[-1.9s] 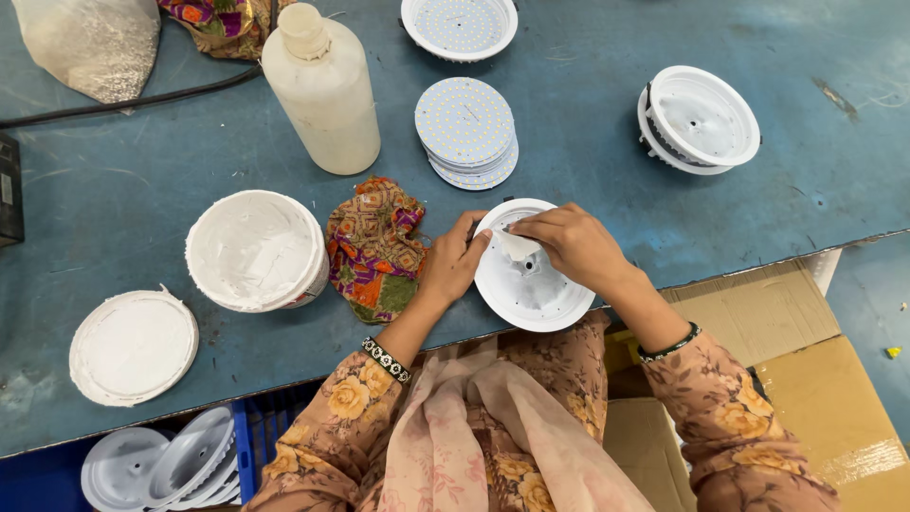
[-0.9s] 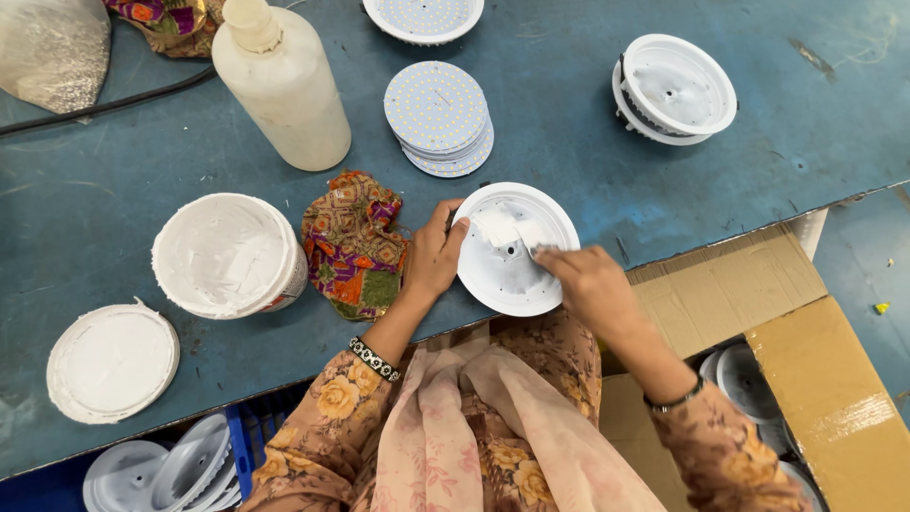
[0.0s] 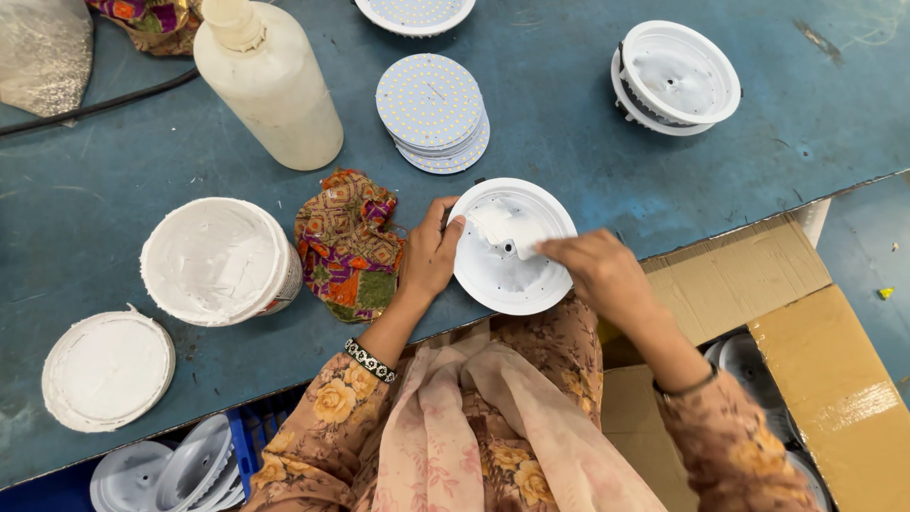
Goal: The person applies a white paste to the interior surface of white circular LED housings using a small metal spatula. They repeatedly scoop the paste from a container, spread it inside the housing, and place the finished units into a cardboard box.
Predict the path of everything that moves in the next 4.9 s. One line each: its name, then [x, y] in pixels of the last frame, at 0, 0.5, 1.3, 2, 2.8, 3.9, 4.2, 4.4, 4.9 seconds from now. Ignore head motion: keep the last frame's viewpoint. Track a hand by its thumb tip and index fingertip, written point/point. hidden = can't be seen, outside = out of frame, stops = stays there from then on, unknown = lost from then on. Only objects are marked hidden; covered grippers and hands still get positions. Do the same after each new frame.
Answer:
small metal spatula: [536, 249] [537, 264] [544, 218] [538, 216] [536, 230] [558, 201] [535, 184] [536, 195] [559, 238]
white round LED housing: [512, 246] [512, 243] [521, 223] [516, 236] [515, 233] [530, 216] [533, 220] stops
left hand: [460, 218]/[460, 204] [459, 215]/[459, 204] [490, 176]/[477, 168] [478, 189]/[485, 177] [472, 189]/[478, 179] [489, 209]/[462, 190] [483, 209]/[471, 183] [477, 210]/[468, 185] [475, 212]/[465, 185]
right hand: [570, 260]/[539, 245] [570, 285]/[539, 264] [578, 230]/[562, 211] [569, 236]/[537, 227] [560, 244]/[536, 226] [577, 207]/[565, 190] [562, 200]/[537, 184] [562, 208]/[537, 198] [587, 254]/[556, 237]

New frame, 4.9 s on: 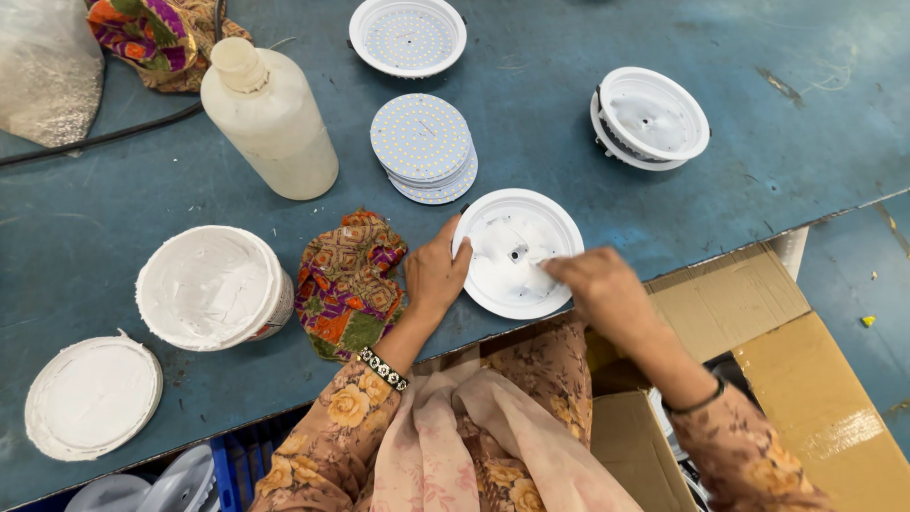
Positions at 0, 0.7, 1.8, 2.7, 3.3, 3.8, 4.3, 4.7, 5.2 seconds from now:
small metal spatula: [546, 266] [539, 286] [579, 239] [591, 231] [516, 302] [481, 331] [494, 358] [471, 328] [495, 383]
round LED circuit board: [419, 138] [419, 138] [419, 138] [432, 131] [461, 257] [462, 298] [438, 289] [449, 295] [409, 281]
left hand: [467, 241]/[458, 215] [469, 241]/[461, 213] [470, 236]/[461, 211] [484, 154]/[440, 82] [395, 234]/[460, 183] [398, 256]/[470, 224] [363, 266]/[421, 222] [388, 285]/[425, 224] [341, 272]/[386, 224]
right hand: [573, 281]/[543, 265] [572, 295]/[543, 280] [588, 244]/[583, 229] [616, 234]/[606, 223] [542, 325]/[534, 309] [521, 353]/[497, 345] [544, 381]/[518, 372] [510, 347]/[495, 334] [539, 397]/[526, 391]

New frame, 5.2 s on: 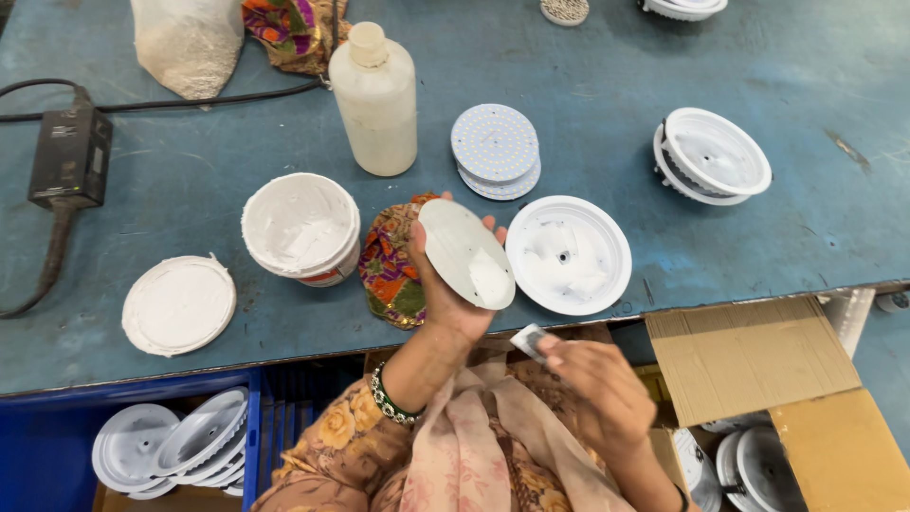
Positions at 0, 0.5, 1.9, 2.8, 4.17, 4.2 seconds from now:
small metal spatula: [533, 343] [507, 228] [303, 208] [322, 259] [412, 271] [412, 269]
round LED circuit board: [465, 253] [212, 341] [335, 329] [329, 330] [360, 324] [361, 324]
left hand: [416, 227]/[455, 200] [88, 367]/[197, 250] [249, 313]/[326, 268] [229, 325]/[321, 270] [319, 381]/[341, 246] [322, 383]/[344, 246]
right hand: [570, 363]/[561, 350] [538, 231]/[527, 215] [333, 191]/[305, 207] [359, 259]/[332, 249] [435, 274]/[429, 257] [434, 272]/[428, 256]

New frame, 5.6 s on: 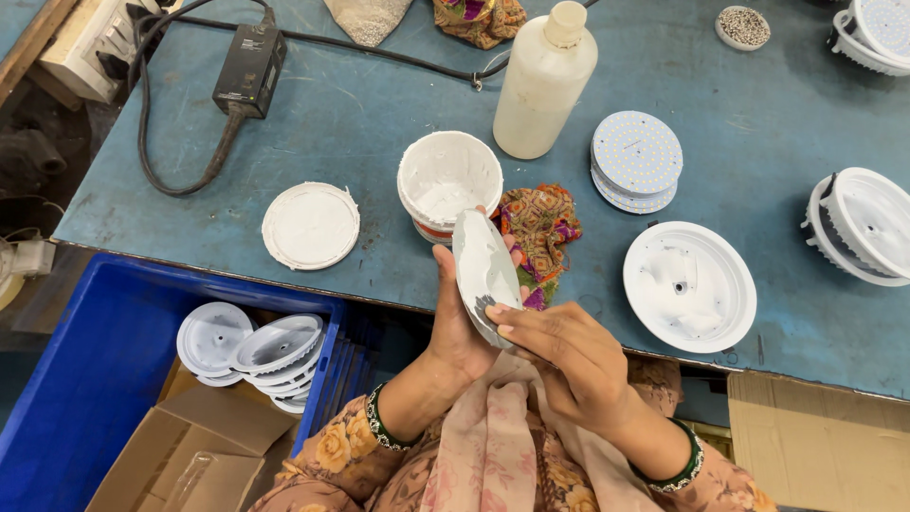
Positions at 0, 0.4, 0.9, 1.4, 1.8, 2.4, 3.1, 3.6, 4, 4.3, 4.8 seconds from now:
small metal spatula: [489, 311] [519, 339] [518, 331] [544, 267] [531, 311] [538, 288] [544, 317] [529, 346] [608, 291] [603, 303] [581, 277]
round LED circuit board: [486, 279] [490, 283] [501, 285] [512, 299] [502, 292] [521, 295] [513, 287] [501, 276] [547, 309] [558, 317] [523, 289]
left hand: [431, 251]/[481, 215] [434, 242]/[491, 217] [449, 244]/[509, 219] [474, 269]/[534, 230] [464, 252]/[525, 225] [486, 268]/[541, 226] [473, 245]/[548, 220] [456, 234]/[521, 207] [527, 311]/[568, 231] [551, 336]/[577, 238] [483, 248]/[557, 218]
right hand: [524, 343]/[510, 321] [558, 357]/[549, 342] [557, 358]/[543, 341] [580, 296]/[570, 277] [565, 343]/[548, 325] [570, 333]/[554, 300] [582, 352]/[562, 333] [560, 372]/[548, 359] [627, 306]/[623, 285] [603, 307]/[603, 288] [616, 307]/[608, 288]

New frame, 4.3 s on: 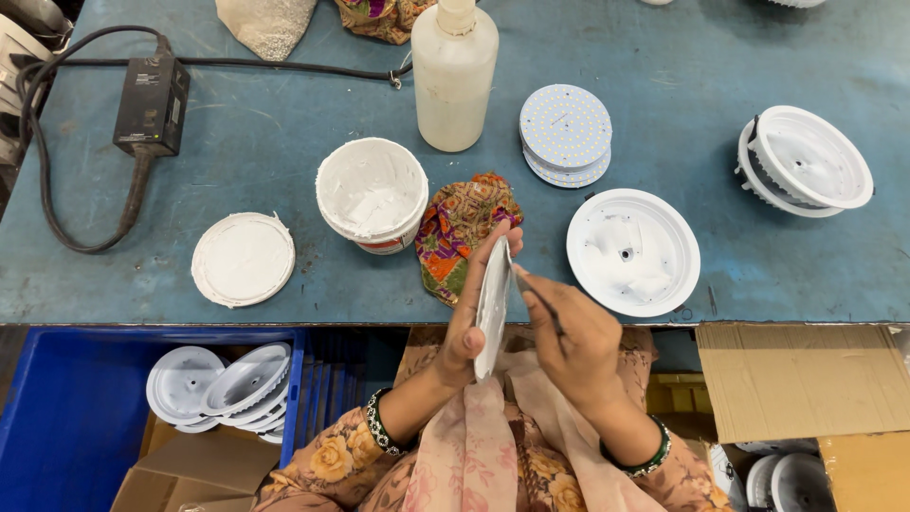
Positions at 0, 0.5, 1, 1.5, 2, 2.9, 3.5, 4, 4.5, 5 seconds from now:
small metal spatula: [529, 286] [505, 264] [597, 287] [802, 343] [777, 324] [829, 372] [816, 371] [658, 233] [444, 208] [393, 250]
white round LED housing: [633, 252] [633, 252] [633, 252] [633, 252] [617, 245] [648, 62] stops
round LED circuit board: [492, 307] [459, 284] [467, 254] [624, 244] [619, 244] [647, 65] stops
white round LED housing: [813, 156] [813, 156] [813, 156] [813, 156] [813, 156] [813, 156] [777, 161] [549, 239] stops
white plastic paste tub: [371, 195] [371, 195] [371, 195] [371, 195] [371, 195] [371, 195] [371, 195] [371, 195] [399, 215] [405, 230]
left hand: [469, 333]/[498, 224] [398, 253]/[476, 208] [413, 213]/[488, 189] [675, 289]/[685, 200] [593, 289]/[616, 280] [752, 188]/[786, 153] [748, 199]/[753, 197] [485, 318]/[455, 279] [415, 259]/[343, 193] [410, 252]/[356, 208]
right hand: [530, 290]/[526, 271] [544, 287]/[529, 271] [632, 305]/[622, 295] [832, 365]/[830, 348] [817, 347]/[805, 332] [866, 393]/[857, 383] [856, 391]/[845, 383] [690, 246]/[683, 230] [479, 212]/[457, 197] [422, 257]/[393, 252]

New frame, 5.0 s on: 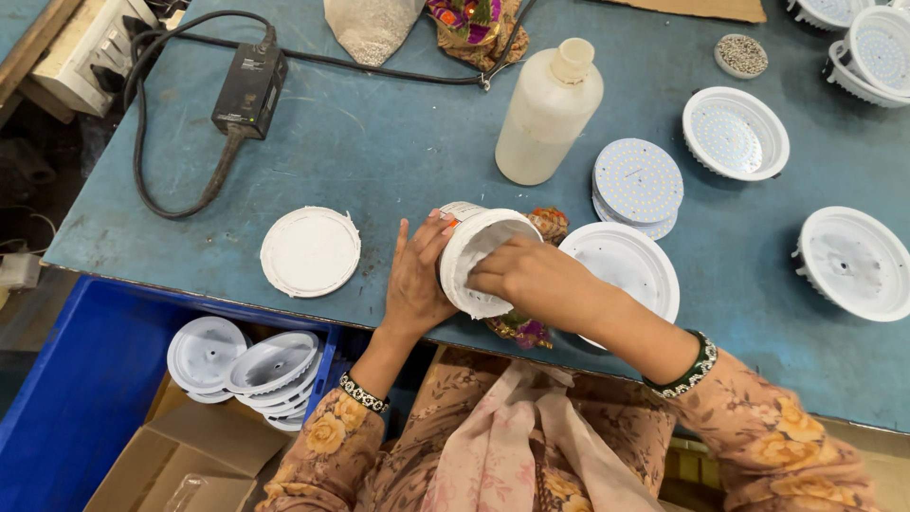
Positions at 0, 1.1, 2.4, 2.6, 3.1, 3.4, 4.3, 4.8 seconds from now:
small metal spatula: [473, 280] [561, 218] [666, 295] [659, 300] [644, 317] [652, 308] [648, 317] [614, 298]
white round LED housing: [617, 282] [617, 282] [617, 282] [632, 330] [633, 331] [630, 331] [626, 329] [624, 325]
white plastic paste tub: [483, 260] [477, 241] [438, 218] stops
left hand: [481, 281]/[447, 232] [481, 285]/[430, 213] [614, 259]/[607, 257] [596, 273]/[590, 273] [596, 280]/[586, 276] [596, 281]/[591, 278] [589, 280]/[585, 278] [586, 276]/[581, 274]
right hand: [501, 294]/[473, 282] [591, 218]/[578, 210] [679, 322]/[679, 301] [670, 327]/[669, 306] [640, 365]/[637, 331] [676, 339]/[675, 314] [664, 349]/[646, 321] [618, 332]/[609, 301]

